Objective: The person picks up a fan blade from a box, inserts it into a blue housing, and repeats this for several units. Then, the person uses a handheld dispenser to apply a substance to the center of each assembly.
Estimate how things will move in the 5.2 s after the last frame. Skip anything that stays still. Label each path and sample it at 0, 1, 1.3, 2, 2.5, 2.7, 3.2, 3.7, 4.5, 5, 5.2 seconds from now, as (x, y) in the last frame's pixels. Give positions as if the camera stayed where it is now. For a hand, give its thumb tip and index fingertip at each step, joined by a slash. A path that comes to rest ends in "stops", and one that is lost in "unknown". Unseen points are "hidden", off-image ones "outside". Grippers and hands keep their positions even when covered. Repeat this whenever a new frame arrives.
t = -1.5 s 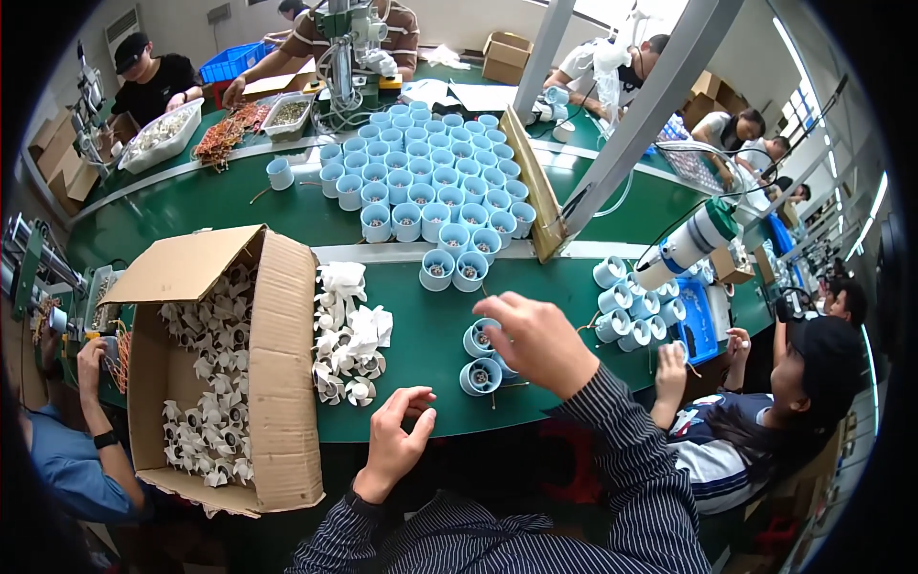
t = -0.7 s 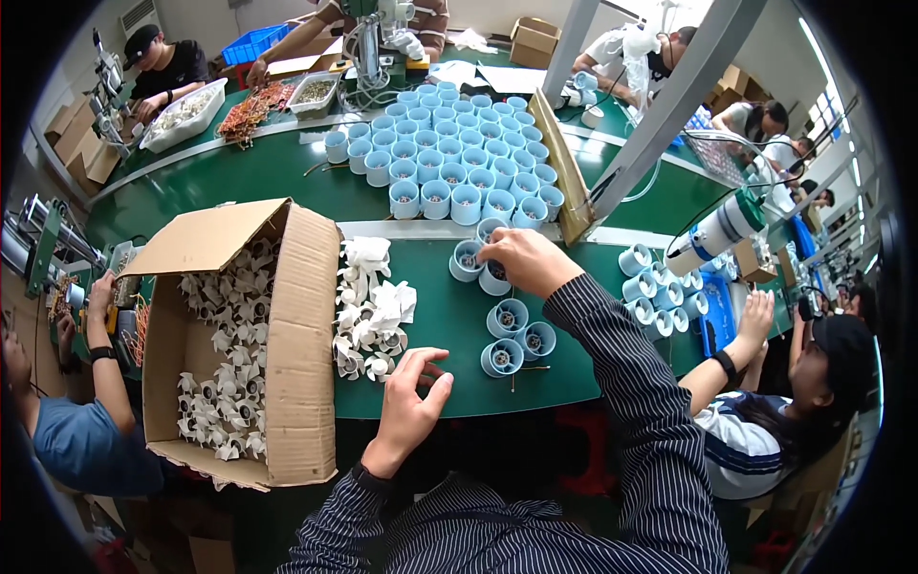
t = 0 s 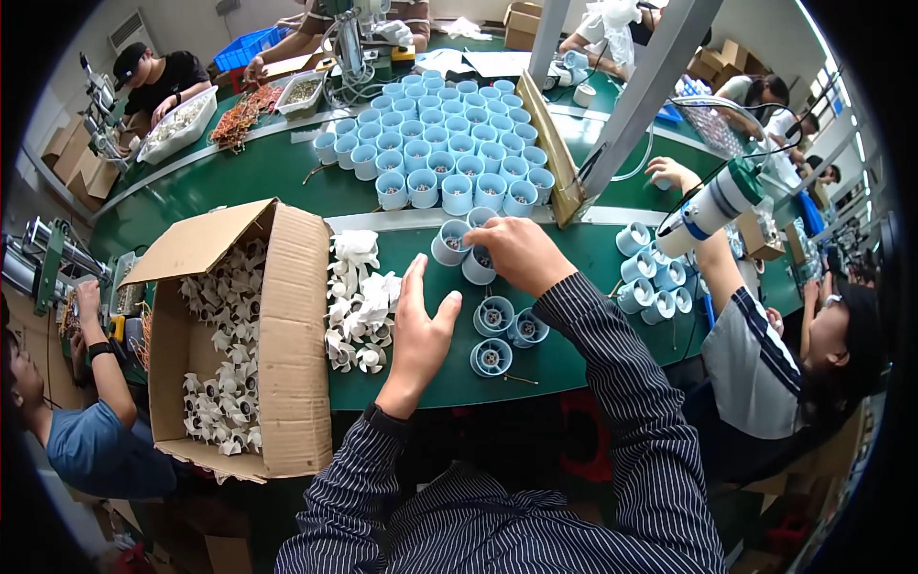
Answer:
blue cylindrical housing: (493, 316) (494, 320) (494, 318) (495, 294) stops
blue cylindrical housing: (491, 357) (489, 360) (502, 354) (500, 331) stops
blue cylindrical housing: (452, 243) (422, 272) (427, 270) (424, 293) stops
blue cylindrical housing: (480, 264) (459, 320) (459, 322) (461, 331) stops
blue cylindrical housing: (482, 222) (464, 282) (464, 281) (458, 292) stops
blue cylindrical housing: (519, 198) (519, 198) (519, 198) (525, 206) (519, 270) (522, 274) (532, 293) stops
bunch of blue housings: hidden hidden hidden hidden hidden hidden (524, 194) (510, 191) (516, 211) (558, 249) (580, 286)
left hand: (453, 299)/(419, 261) (456, 314)/(456, 279) (447, 312)/(454, 285) (448, 321)/(445, 296) (437, 334)/(404, 289) (449, 332)/(410, 283) (445, 359)/(408, 307) (427, 391)/(423, 375) (426, 392)/(427, 380) (422, 389)/(424, 380) (420, 389)/(422, 378)
right hand: (486, 261)/(466, 252) (510, 352)/(507, 325) (517, 336)/(512, 326) (525, 236)/(529, 222) (528, 274)/(532, 263) (512, 273)/(518, 249) (520, 253)/(526, 224) (507, 192)/(500, 175) (531, 209)/(514, 203) (575, 251)/(559, 239) (595, 292)/(579, 276)

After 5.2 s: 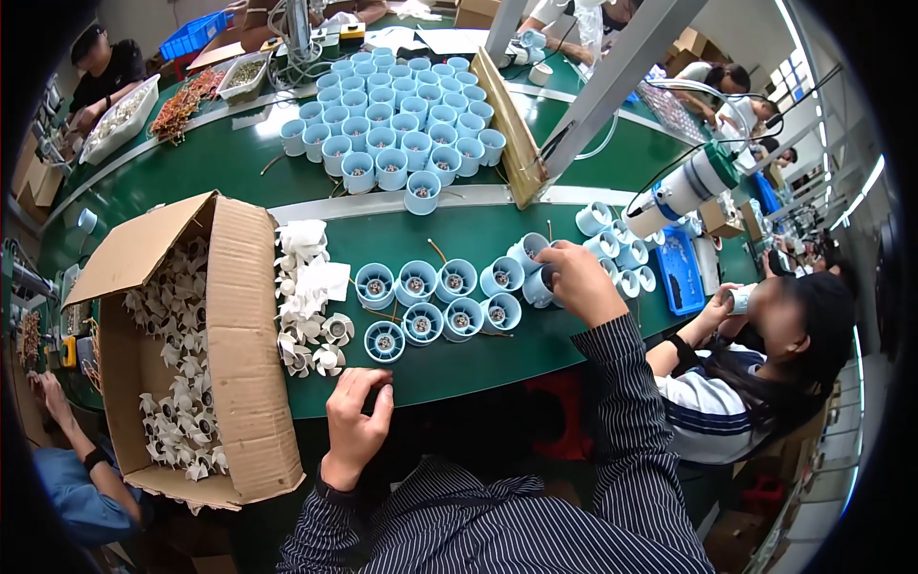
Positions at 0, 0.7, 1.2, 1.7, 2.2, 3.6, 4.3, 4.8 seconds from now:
blue cylindrical housing: (374, 286) (374, 286) (376, 288) (379, 292) (377, 321) stops
blue cylindrical housing: (422, 323) (422, 323) (422, 321) (427, 343) hidden (431, 368) stops
blue cylindrical housing: (416, 283) (416, 283) (419, 281) (420, 302) hidden (417, 327) stops
blue cylindrical housing: (384, 342) (391, 341) hidden hidden hidden (387, 369) stops
bunch of blue housings: (544, 270) (545, 295) (552, 301) (540, 318) (551, 316) stops
bunch of blue housings: hidden hidden hidden hidden hidden (468, 185) (481, 194) (503, 238)
bunch of blue housings: hidden hidden hidden hidden hidden (414, 214) (428, 206) (407, 242)
blue cylindrical housing: hidden hidden hidden hidden hidden hidden (439, 164) (441, 184)
left hand: (384, 387)/(385, 376) (417, 342)/(407, 302) (426, 301)/(408, 256) (442, 326)/(429, 276) (471, 320)/(449, 269) (440, 251)/(414, 213) (426, 208)/(447, 185) (394, 244)/(418, 229)
right hand: (557, 275)/(540, 258) (550, 297)/(539, 282) (520, 275)/(523, 240) (510, 308)/(508, 271) (470, 313)/(464, 268) (472, 187)/(469, 159) (480, 195)/(469, 183) (518, 245)/(499, 244)

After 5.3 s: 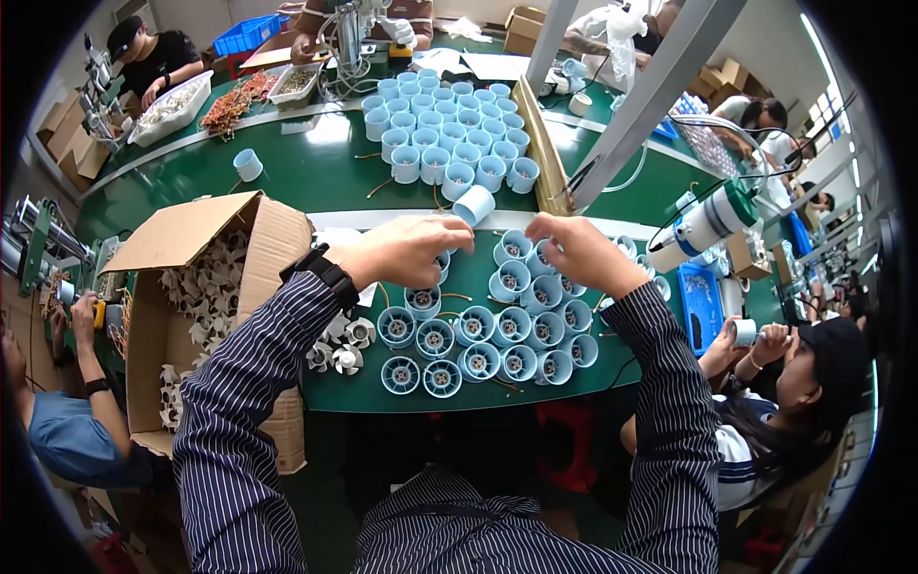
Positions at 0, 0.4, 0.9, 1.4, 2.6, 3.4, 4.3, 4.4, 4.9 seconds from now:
blue cylindrical housing: (473, 205) (479, 211) (475, 247) (473, 278) hidden hidden hidden hidden hidden
left hand: (434, 273)/(465, 256) (453, 257)/(467, 225) (435, 247)/(442, 217) (437, 268)/(445, 239) (415, 255)/(402, 237) (457, 283)/(440, 241) (484, 286)/(478, 237) stops
right hand: (545, 259)/(529, 246) (494, 249)/(498, 224) (480, 239)/(478, 228) (492, 199)/(495, 192) (467, 256)/(456, 260) (464, 252)/(464, 243) (533, 256)/(537, 242) (534, 255)/(537, 241) (529, 215)/(534, 207)

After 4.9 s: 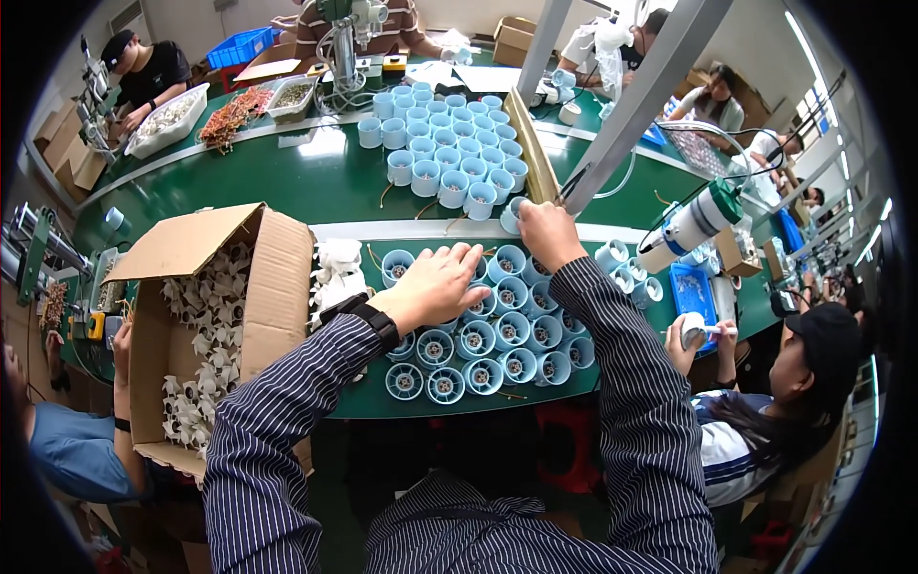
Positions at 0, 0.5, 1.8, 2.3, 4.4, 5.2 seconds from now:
white dispenser with green cap: (690, 225) (690, 225) (690, 225) (690, 225) (672, 240) (654, 314)
blue cylindrical housing: (515, 217) (533, 238) (557, 262) stops
left hand: (484, 294)/(475, 249) (513, 284)/(507, 244) (531, 289)/(523, 270) (535, 281)/(526, 255) (372, 391)/(370, 398) (359, 387)/(361, 399)
right hand: (521, 222)/(526, 213) (543, 247)/(551, 243) (561, 268)/(563, 260) (548, 267)/(551, 241) (661, 258)/(650, 217) (620, 332)/(625, 290)

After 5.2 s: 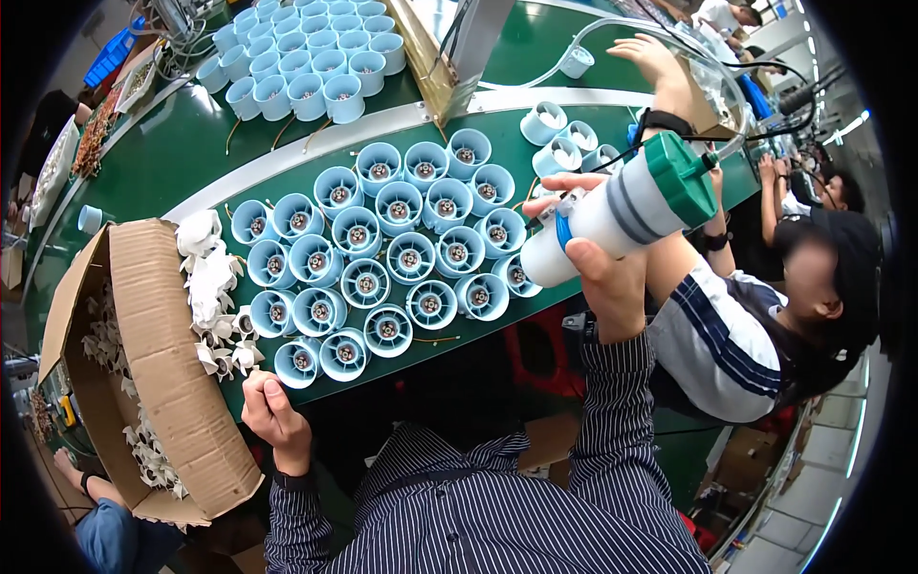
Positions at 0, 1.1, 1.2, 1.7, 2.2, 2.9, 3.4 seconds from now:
white dispenser with green cap: (620, 210) (618, 222) (619, 223) (596, 239) (584, 241) (587, 203) (557, 192)
right hand: (566, 244)/(567, 172) (570, 255)/(575, 185) (571, 253)/(577, 184) (528, 298)/(533, 201) (525, 286)/(530, 206) (515, 251)/(520, 161) (496, 219)/(505, 152)

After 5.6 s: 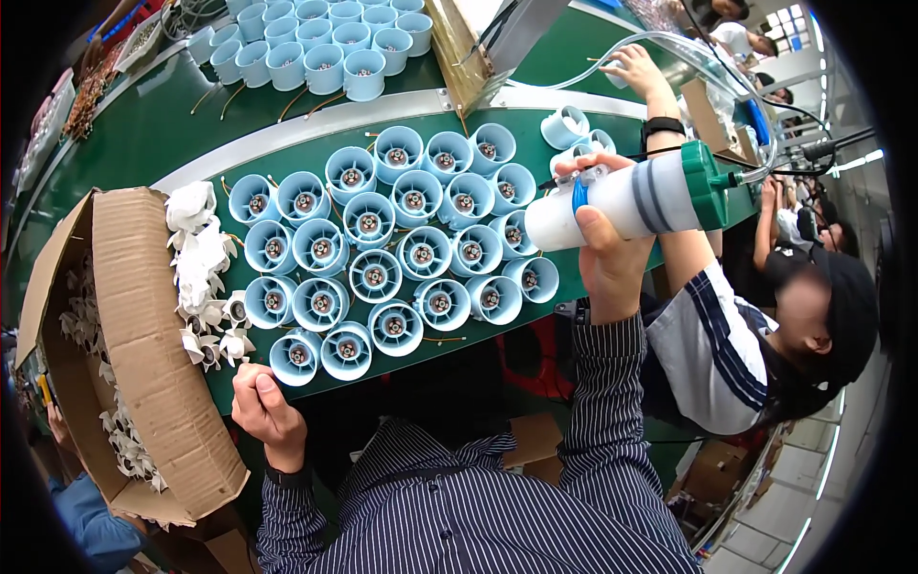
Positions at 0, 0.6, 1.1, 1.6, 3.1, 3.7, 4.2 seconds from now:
white dispenser with green cap: (625, 199) (629, 201) (643, 141) (613, 131) (587, 118) (559, 121) (560, 121)
right hand: (577, 211)/(593, 154) (573, 212)/(598, 154) (581, 159)/(602, 101) (558, 141)/(583, 95) (526, 149)/(537, 78) (501, 154)/(510, 91) (504, 152)/(514, 90)

